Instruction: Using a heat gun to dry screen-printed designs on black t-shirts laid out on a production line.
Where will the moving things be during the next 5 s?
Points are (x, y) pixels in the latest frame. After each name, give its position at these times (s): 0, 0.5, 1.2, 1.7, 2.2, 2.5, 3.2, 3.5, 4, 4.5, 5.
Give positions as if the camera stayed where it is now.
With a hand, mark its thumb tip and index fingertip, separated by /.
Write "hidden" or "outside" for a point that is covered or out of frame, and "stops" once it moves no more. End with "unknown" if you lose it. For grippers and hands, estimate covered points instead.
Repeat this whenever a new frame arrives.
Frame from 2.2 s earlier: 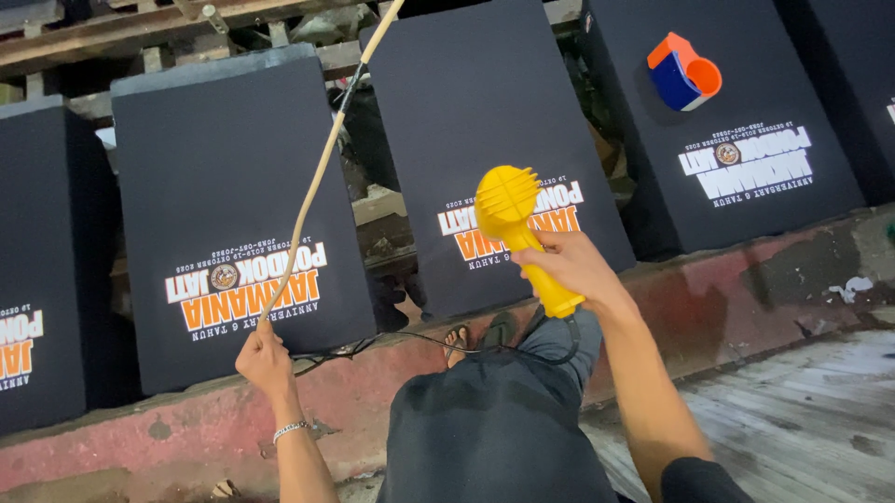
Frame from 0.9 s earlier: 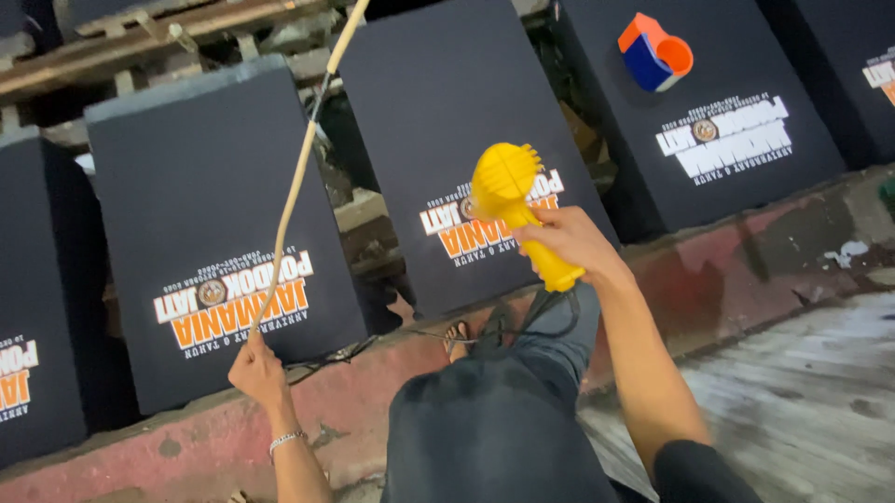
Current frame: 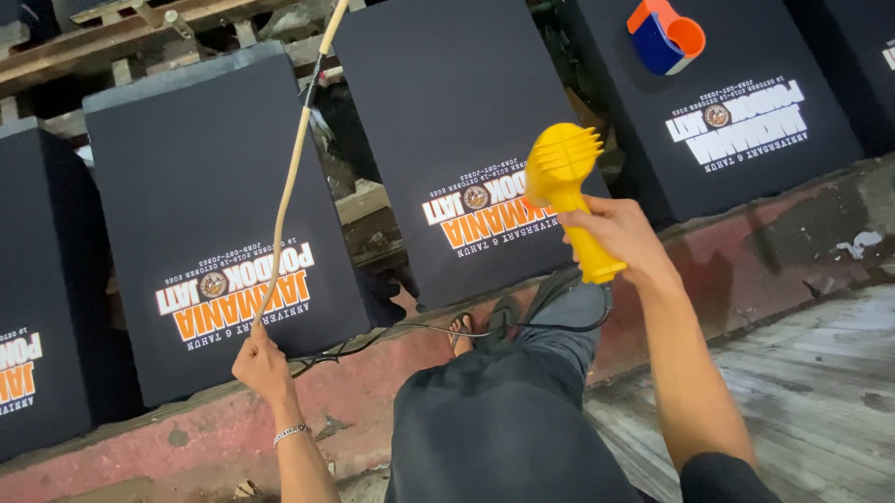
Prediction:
yellow heat gun: (568, 190) (544, 212) (552, 222) (617, 199) (617, 195) (584, 199) (597, 173) (581, 182) (575, 171) (551, 184) (437, 189)
beige power cable: (295, 156) (295, 165) (288, 157) (288, 142) (291, 143) (289, 144) (289, 150) (289, 154) (291, 159) (295, 173) (299, 199)
right hand: (557, 216)/(565, 206) (537, 238)/(545, 225) (546, 249)/(550, 235) (610, 224)/(603, 220) (608, 219)/(604, 214) (581, 219)/(574, 217) (588, 198)/(585, 196) (576, 206)/(572, 203) (570, 196)/(566, 193) (544, 207)/(547, 201) (434, 215)/(441, 203)

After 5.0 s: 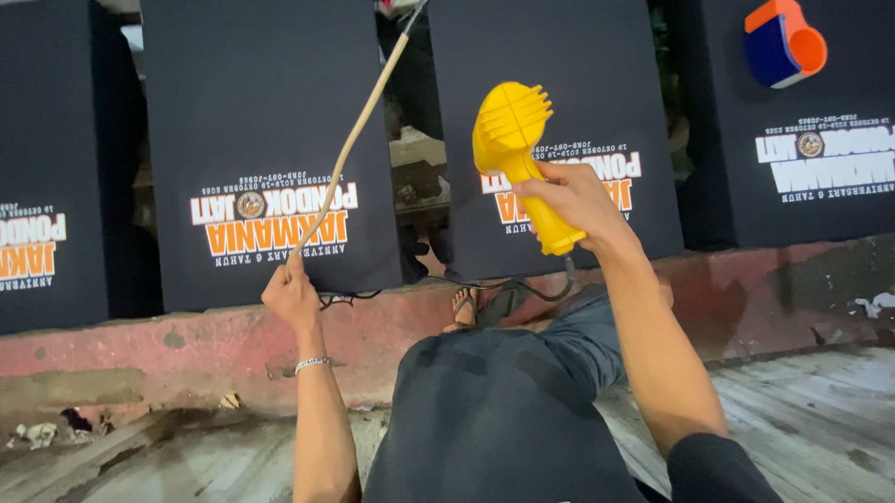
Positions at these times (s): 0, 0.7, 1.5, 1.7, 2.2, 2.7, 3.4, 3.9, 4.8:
yellow heat gun: (519, 159) (535, 154) (538, 159) (509, 164) (569, 167) (528, 172) (514, 190) (576, 182) (580, 163)
beige power cable: (352, 134) (358, 139) (375, 113) (372, 116) (371, 119) (368, 130) (372, 118) (369, 126) (369, 101)
right hand: (512, 186)/(515, 175) (524, 180)/(526, 172) (533, 185)/(535, 176) (505, 193)/(509, 181) (560, 192)/(562, 185) (522, 201)/(525, 197) (510, 216)/(514, 209) (570, 204)/(572, 204) (572, 188)/(572, 186)

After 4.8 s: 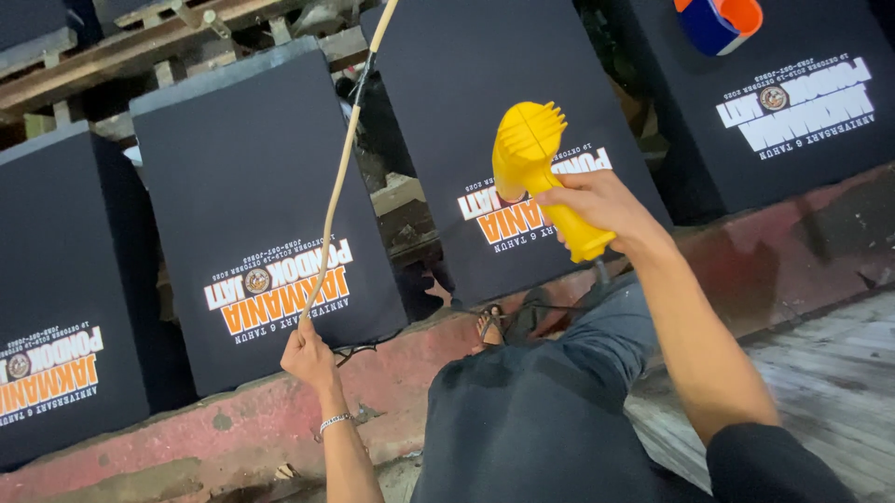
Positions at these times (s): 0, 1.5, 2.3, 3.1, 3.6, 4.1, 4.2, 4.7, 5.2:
yellow heat gun: (537, 170) (573, 167) (587, 156) (600, 137) (631, 138) (635, 139) (631, 121) (664, 139) (669, 142)
beige power cable: (344, 159) (345, 152) (336, 164) (332, 163) (329, 157) (407, 134) (406, 135) (400, 156) (378, 165)
left hand: (300, 317)/(317, 352) (300, 317)/(316, 350) (299, 318)/(318, 350) (295, 319)/(317, 349) (307, 324)/(331, 348) (365, 299)/(380, 328) (369, 297)/(381, 327) (365, 299)/(380, 329) (359, 297)/(375, 328)
right hand: (534, 196)/(538, 193) (572, 184)/(573, 184) (579, 184)/(584, 180) (594, 160)/(602, 156) (629, 164)/(626, 165) (639, 162)/(632, 167) (628, 143)/(622, 150) (662, 167)/(666, 152) (678, 169)/(674, 154)

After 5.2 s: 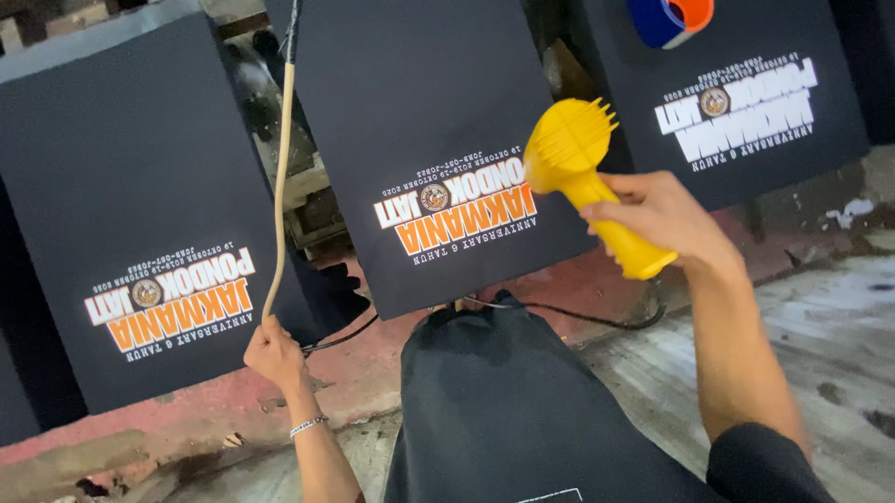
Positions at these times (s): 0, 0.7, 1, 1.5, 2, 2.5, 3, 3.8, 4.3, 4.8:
yellow heat gun: (580, 176) (597, 156) (506, 189) (587, 155) (479, 174) (588, 129) (449, 173) (49, 374) outside outside
beige power cable: (282, 159) (284, 184) (277, 187) (282, 184) (279, 188) (284, 182) (321, 95) outside outside outside
left hand: (266, 311)/(287, 341) (266, 314)/(290, 342) (268, 310)/(291, 338) (272, 310)/(293, 338) (268, 309)/(292, 338) (272, 309)/(291, 343) (269, 326)/(257, 369) outside outside outside
right hand: (583, 214)/(589, 184) (604, 195)/(595, 172) (516, 226)/(510, 196) (591, 193)/(593, 168) (492, 211)/(484, 182) (590, 165)/(587, 156) (477, 205)/(480, 212) (56, 422)/(76, 390) outside/(34, 405) outside/(31, 384)

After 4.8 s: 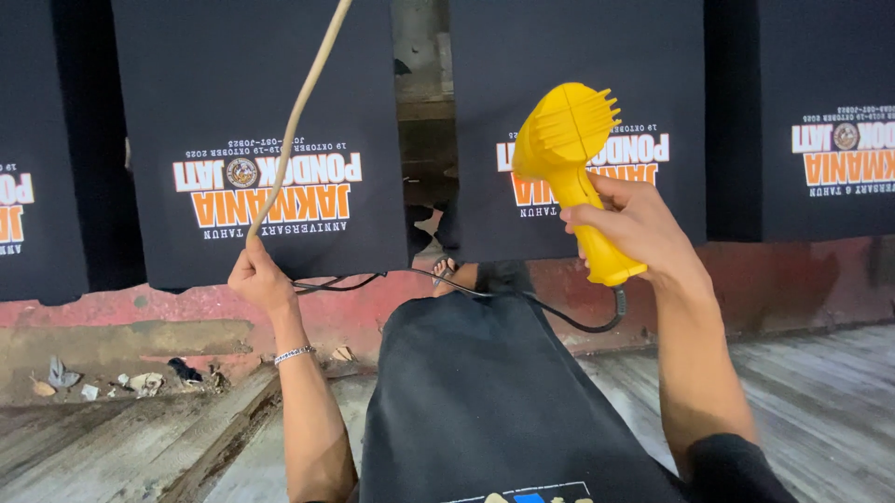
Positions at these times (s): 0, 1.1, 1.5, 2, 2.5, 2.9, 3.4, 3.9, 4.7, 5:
yellow heat gun: (568, 168) (585, 164) (598, 171) (607, 192) (617, 164) (636, 169) (651, 194) (648, 184) (677, 178) (682, 166)
beige power cable: (294, 120) (283, 110) (287, 104) (279, 98) (284, 97) (299, 54) (298, 54) (291, 60) (290, 64) (294, 70)
right hand: (557, 216)/(561, 195) (573, 210)/(575, 191) (588, 219)/(587, 200) (602, 244)/(598, 220) (605, 206)/(603, 194) (619, 215)/(620, 199) (644, 237)/(637, 220) (634, 234)/(629, 217) (661, 218)/(653, 206) (665, 209)/(658, 194)

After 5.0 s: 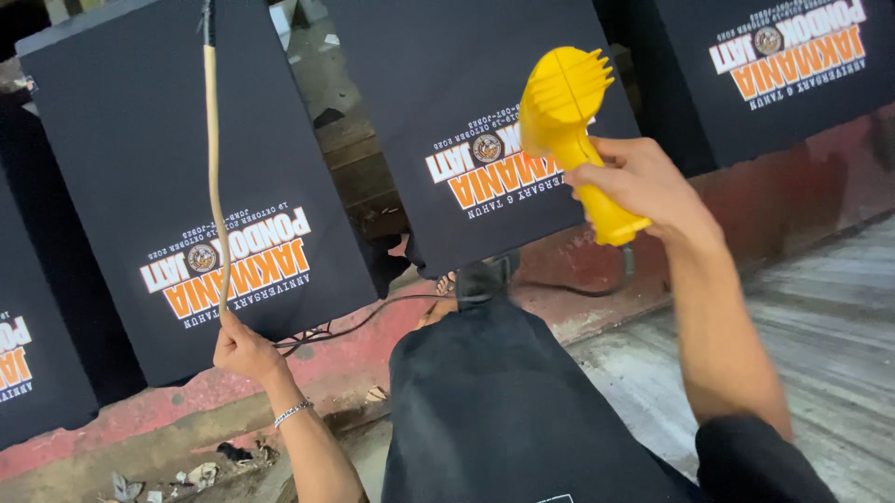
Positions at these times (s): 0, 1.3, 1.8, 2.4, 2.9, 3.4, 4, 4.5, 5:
yellow heat gun: (571, 131) (604, 124) (618, 133) (635, 139) (627, 101) (657, 119) (642, 73) (661, 64) (627, 79)
beige power cable: (214, 154) (276, 138) (303, 133) (306, 151) (305, 157) (302, 150) (302, 120) (298, 135) (306, 155)
left hand: (224, 312)/(257, 343) (286, 293)/(301, 312) (316, 269)/(331, 302) (316, 270)/(341, 310) stops
right hand: (566, 178)/(563, 164) (604, 171)/(604, 171) (640, 173)/(638, 178) (658, 181)/(634, 150) (642, 142)/(623, 114) (679, 164)/(652, 130) (655, 113)/(637, 90) (681, 108)/(657, 87) (643, 118)/(618, 97)

